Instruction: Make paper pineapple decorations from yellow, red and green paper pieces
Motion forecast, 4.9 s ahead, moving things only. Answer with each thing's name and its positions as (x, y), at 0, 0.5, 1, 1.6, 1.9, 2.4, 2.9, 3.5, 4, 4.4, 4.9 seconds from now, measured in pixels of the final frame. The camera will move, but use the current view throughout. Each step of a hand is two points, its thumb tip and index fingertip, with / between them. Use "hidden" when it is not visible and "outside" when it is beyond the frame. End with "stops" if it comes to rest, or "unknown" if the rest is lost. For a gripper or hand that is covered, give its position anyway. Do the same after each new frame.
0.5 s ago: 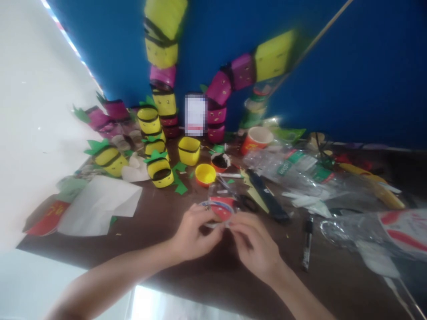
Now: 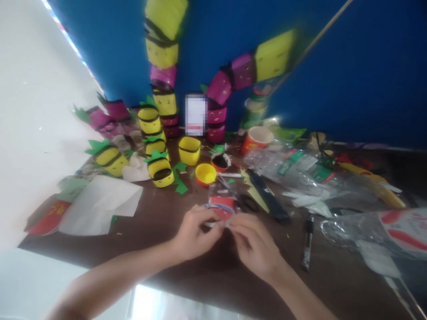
white tape roll: (218, 216) (217, 216) (218, 215) (217, 214) (217, 214) (217, 214) (215, 213) (212, 210) (214, 212) (213, 211) (208, 205)
left hand: (222, 222)/(221, 229) (221, 221)/(221, 228) (221, 223)/(220, 229) (221, 221)/(219, 228) (220, 222)/(219, 228) (221, 228)/(224, 229) (221, 228)/(219, 229) (218, 226)/(218, 226) (220, 231)/(219, 231) (219, 227)/(219, 228) (215, 216)/(215, 217)
right hand: (237, 231)/(228, 229) (237, 231)/(229, 230) (240, 230)/(233, 229) (239, 229)/(234, 230) (246, 221)/(243, 220) (241, 225)/(242, 229) (239, 229)/(234, 230) (238, 231)/(232, 230) (237, 231)/(228, 230) (237, 231)/(230, 229) (239, 230)/(234, 230)

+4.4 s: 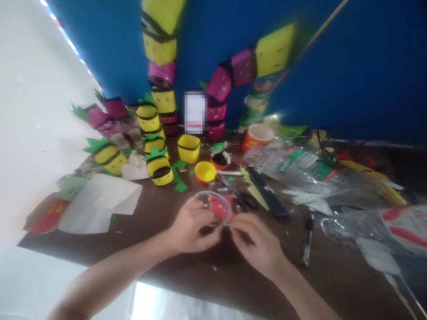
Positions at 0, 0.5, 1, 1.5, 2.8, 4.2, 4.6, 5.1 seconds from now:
white tape roll: (213, 209) (208, 203) (214, 210) (214, 211) (214, 210) (190, 199) stops
left hand: (218, 225)/(219, 225) (215, 214)/(214, 215) (220, 224)/(220, 224) (219, 225)/(218, 227) (221, 224)/(220, 225) (225, 210)/(223, 209) (225, 207)/(225, 211) (232, 208)/(225, 204)
right hand: (236, 229)/(230, 227) (238, 227)/(234, 228) (236, 227)/(229, 223) (235, 229)/(229, 227) (235, 228)/(229, 228) (246, 211)/(245, 210) (245, 211)/(245, 210) (235, 210)/(237, 206)

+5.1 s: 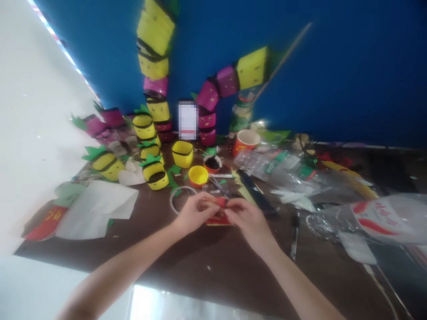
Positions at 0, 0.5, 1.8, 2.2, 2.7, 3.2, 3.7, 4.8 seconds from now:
left hand: (221, 207)/(216, 204) (221, 210)/(219, 206) (222, 215)/(216, 205) (222, 213)/(219, 202) (222, 217)/(218, 205) (222, 223)/(220, 211) (221, 222)/(220, 210) (156, 186)/(130, 157)
right hand: (225, 210)/(228, 206) (223, 213)/(227, 207) (223, 215)/(226, 210) (228, 223)/(219, 217) (228, 225)/(219, 219) (227, 229)/(218, 225) (226, 228)/(221, 226) (228, 220)/(227, 221)

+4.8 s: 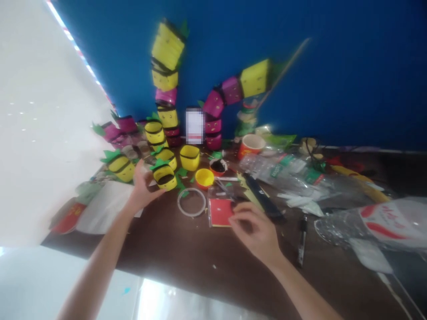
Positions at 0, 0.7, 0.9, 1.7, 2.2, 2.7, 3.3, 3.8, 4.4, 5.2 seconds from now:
yellow pineapple cup with green leaves: (164, 177) (216, 197) (216, 197) (218, 198) (218, 198) (218, 201) (217, 200) (196, 191) (103, 151) (105, 153)
left hand: (166, 187)/(142, 160) (217, 212)/(194, 177) (218, 213)/(195, 178) (219, 214)/(198, 179) (219, 214)/(198, 179) (217, 211)/(200, 182) (215, 210)/(199, 184) (190, 202)/(181, 172) (105, 166)/(80, 142) unknown
right hand: (234, 220)/(233, 222) (230, 212)/(231, 213) (230, 211)/(231, 213) (230, 212)/(230, 213) (230, 209)/(232, 212) (233, 225)/(227, 208) (230, 227)/(223, 206) (250, 232)/(246, 204) (243, 234)/(238, 211) (239, 231)/(234, 212)

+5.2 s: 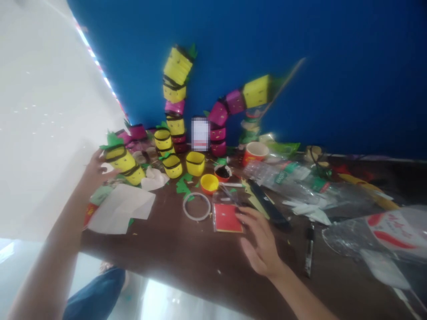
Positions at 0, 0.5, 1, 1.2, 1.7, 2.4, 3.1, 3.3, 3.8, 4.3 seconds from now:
white tape roll: (197, 206) (197, 206) (197, 206) (197, 206) (197, 206) (197, 206) (197, 206) (200, 207) (185, 211) (171, 214)
black-handled scissors: (234, 201) (234, 201) (234, 201) (234, 201) (234, 201) (234, 201) (234, 201) (234, 201) (242, 197) (251, 197)
right hand: (243, 235)/(238, 216) (243, 230)/(239, 216) (240, 227)/(235, 221) (240, 228)/(234, 224) (238, 228)/(233, 225) (240, 230)/(234, 226) (265, 209)/(260, 202) (245, 212)/(245, 212) (250, 211)/(249, 213) (259, 210)/(258, 212)

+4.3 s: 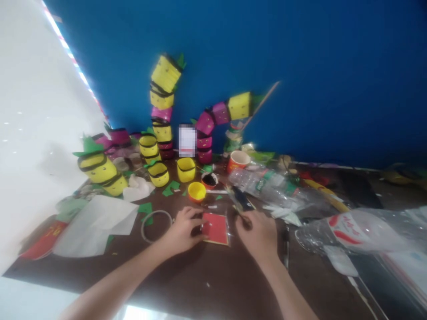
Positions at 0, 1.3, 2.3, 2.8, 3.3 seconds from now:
clear packet of red and colored paper: (215, 228) (211, 227) (209, 228) (209, 227) (204, 219)
green paper square: hidden hidden (236, 223) (220, 264) (212, 230)
left hand: (206, 237)/(209, 224) (204, 228)/(210, 228) (200, 227)/(192, 232) (205, 261)/(217, 245) (200, 229)/(204, 221)
right hand: (243, 216)/(242, 218) (224, 230)/(218, 222) (250, 218)/(249, 216) (261, 209)/(255, 204) (289, 240)/(293, 247)

